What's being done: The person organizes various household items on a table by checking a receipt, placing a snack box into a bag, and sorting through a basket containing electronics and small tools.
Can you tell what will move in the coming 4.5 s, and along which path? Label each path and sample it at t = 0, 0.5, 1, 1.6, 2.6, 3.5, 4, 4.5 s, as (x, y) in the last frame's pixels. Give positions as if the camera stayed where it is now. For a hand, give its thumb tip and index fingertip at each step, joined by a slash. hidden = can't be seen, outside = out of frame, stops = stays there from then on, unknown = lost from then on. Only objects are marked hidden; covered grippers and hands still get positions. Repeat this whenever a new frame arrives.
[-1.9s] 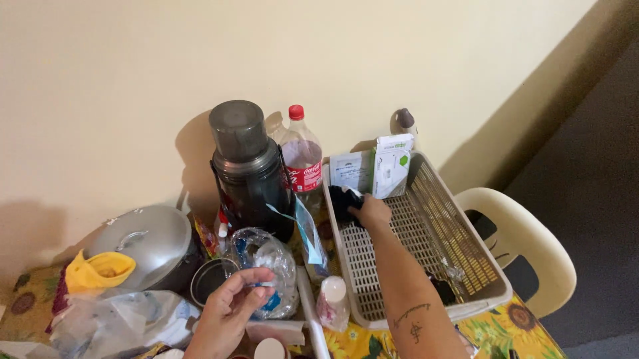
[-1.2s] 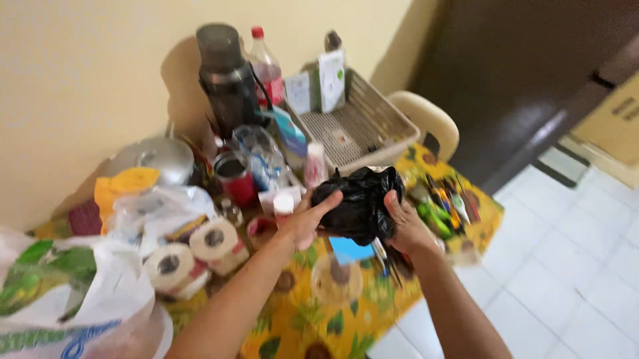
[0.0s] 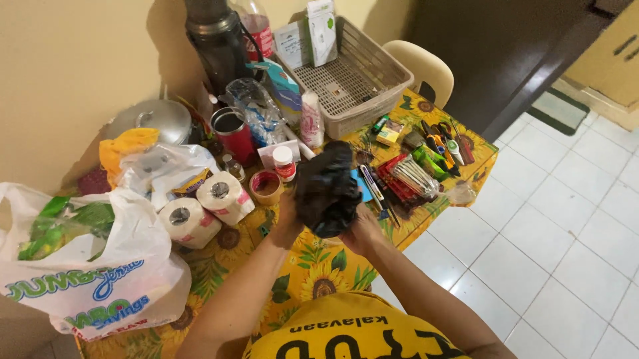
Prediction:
black plastic bag: (326, 190) (336, 173) (327, 195) (329, 200) (288, 176) (345, 207) (376, 170) (388, 195)
small round container with blue label: hidden hidden hidden hidden (314, 213) (274, 198) (296, 205) (289, 207)
left hand: (299, 180)/(311, 173) (340, 206)/(351, 199) (320, 225)/(322, 196) (331, 232)/(327, 186) (322, 222)/(305, 178) (249, 190)/(276, 175) (308, 214)/(293, 186) (297, 212)/(300, 190)
right hand: (349, 192)/(330, 189) (352, 189)/(340, 187) (364, 180)/(343, 190) (365, 172)/(350, 180) (340, 194)/(331, 196) (376, 183)/(351, 181) (404, 183)/(388, 169) (417, 205)/(398, 188)

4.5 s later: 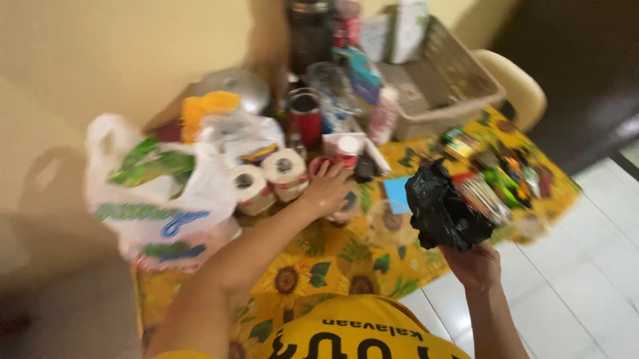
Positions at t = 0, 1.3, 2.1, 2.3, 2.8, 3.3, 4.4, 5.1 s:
black plastic bag: (446, 209) (210, 210) (143, 191) stops
white and green box: (408, 30) (408, 30) (408, 30) (408, 30) (404, 24) (394, 41) (376, 206) (323, 205)
white printed shopping bag: (162, 197) (204, 202) (174, 211) stops
left hand: (345, 203)/(352, 183) (171, 104)/(175, 105) (204, 111)/(169, 91) (308, 104)/(289, 78) (384, 107)/(379, 91) (335, 90)/(330, 80) (361, 231)/(342, 199) (313, 234)/(318, 219)
right hand: (476, 228)/(457, 205) (155, 198)/(140, 191) (398, 156)/(393, 142) (438, 129)/(436, 118) (406, 25)/(418, 15) (392, 37)/(400, 24) (405, 212)/(393, 182) (354, 203)/(352, 196)

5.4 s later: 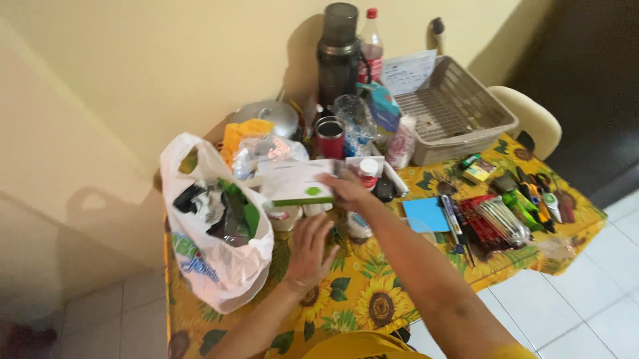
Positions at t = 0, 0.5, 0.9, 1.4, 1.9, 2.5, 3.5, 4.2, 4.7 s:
white and green box: (296, 183) (280, 193) stops
white handwritten paper: (407, 73) (407, 73) (407, 73) (399, 73) (401, 85) (575, 155) (535, 200) (549, 201) (549, 201)
beige plastic basket: (451, 110) (451, 110) (451, 110) (451, 110) (451, 110) (451, 110) (451, 110) (442, 104) (497, 78)
left hand: (338, 248)/(333, 224) (318, 232)/(304, 204) (366, 183)/(353, 156) (347, 155)/(330, 140) (352, 154)/(344, 145) (393, 168)/(391, 156) (415, 185)/(414, 178) (412, 175)/(410, 173) (440, 166)/(434, 164)
right hand: (320, 177)/(317, 172) (309, 178)/(319, 160) (429, 137)/(430, 132) (403, 83)/(408, 65) (411, 96)/(414, 91) (608, 170)/(616, 156) (566, 197)/(564, 183) (447, 141)/(443, 144) (511, 142)/(511, 146)

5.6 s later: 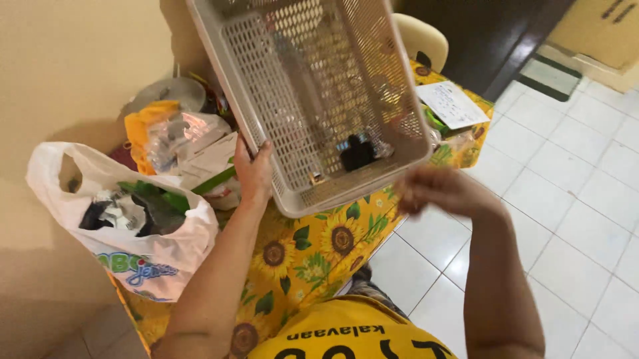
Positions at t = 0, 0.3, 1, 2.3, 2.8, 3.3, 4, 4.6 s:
beige plastic basket: (310, 95) (313, 104) (308, 92) (238, 122) (280, 120) (301, 94) (307, 104) (321, 110)
small black device: (356, 154) (356, 154) (362, 111) (420, 142) (441, 119) (435, 117) (426, 115) (426, 115)
left hand: (269, 138)/(251, 119) (268, 148)/(244, 121) (254, 120)/(239, 95) (184, 138)/(173, 113) (219, 134)/(206, 104) (243, 125)/(231, 94) (247, 129)/(232, 96) (258, 130)/(247, 95)
right hand: (403, 202)/(392, 200) (345, 166)/(343, 151) (383, 113)/(385, 103) (433, 145)/(430, 144) (447, 118)/(447, 119) (412, 94)/(412, 90) (328, 196)/(330, 196) (284, 199)/(263, 197)

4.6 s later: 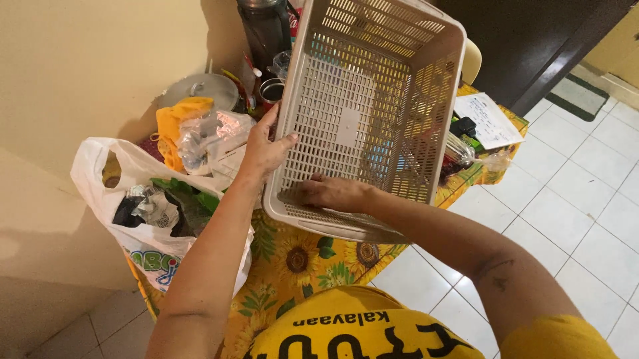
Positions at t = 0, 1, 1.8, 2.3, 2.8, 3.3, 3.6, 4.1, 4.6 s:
beige plastic basket: (363, 120) (364, 118) (417, 37) (392, 30) (370, 56) (379, 43) stops
crumpled foil wrapper: hidden (375, 191) (476, 126) (471, 139) (467, 157) (396, 131) (302, 155) hidden hidden
white printed shopping bag: (155, 217) (155, 217) (155, 217) (155, 217) (155, 217) (155, 217) (155, 217) (185, 214) (164, 215)
left hand: (295, 136)/(285, 100) (297, 142)/(288, 104) (354, 28)/(347, 4) (362, 43)/(351, 40) (365, 57)/(359, 60) (359, 52)/(356, 33) (159, 134)/(117, 99) (100, 123)/(96, 113) (252, 181)/(232, 143)
right hand: (313, 205)/(292, 202) (382, 164)/(353, 174) (487, 121)/(476, 125) (474, 153)/(464, 154) (473, 170)/(466, 172) (406, 134)/(398, 135) (324, 138)/(312, 139) (188, 140)/(175, 145) (370, 190)/(360, 187)

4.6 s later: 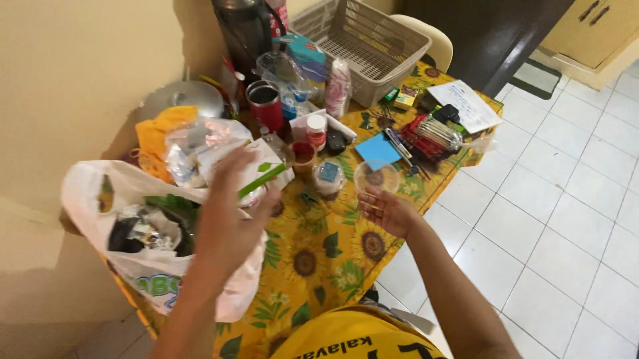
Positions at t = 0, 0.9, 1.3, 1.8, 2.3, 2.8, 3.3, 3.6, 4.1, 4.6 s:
beige plastic basket: (357, 48) (357, 48) (376, 50) (401, 33) (444, 41) (411, 137) (376, 179) (355, 216) (357, 316) (257, 299)
white printed shopping bag: (155, 244) (155, 244) (155, 244) (155, 244) (155, 244) (155, 244) (107, 238) (50, 197) (73, 164) (35, 178)
left hand: (274, 194)/(252, 157) (249, 179)/(254, 184) (249, 190)/(248, 194) (253, 195)/(253, 198) (276, 249)/(287, 212) (149, 199)/(126, 141) outside outside (95, 129)/(45, 136) (140, 197)/(87, 173)
right hand: (378, 192)/(367, 190) (395, 145)/(384, 149) (393, 86)/(389, 92) (410, 65)/(416, 65) (499, 100)/(488, 96) (494, 221)/(488, 201) (468, 267)/(463, 248) (473, 331)/(466, 314) outside (376, 330)/(377, 307)

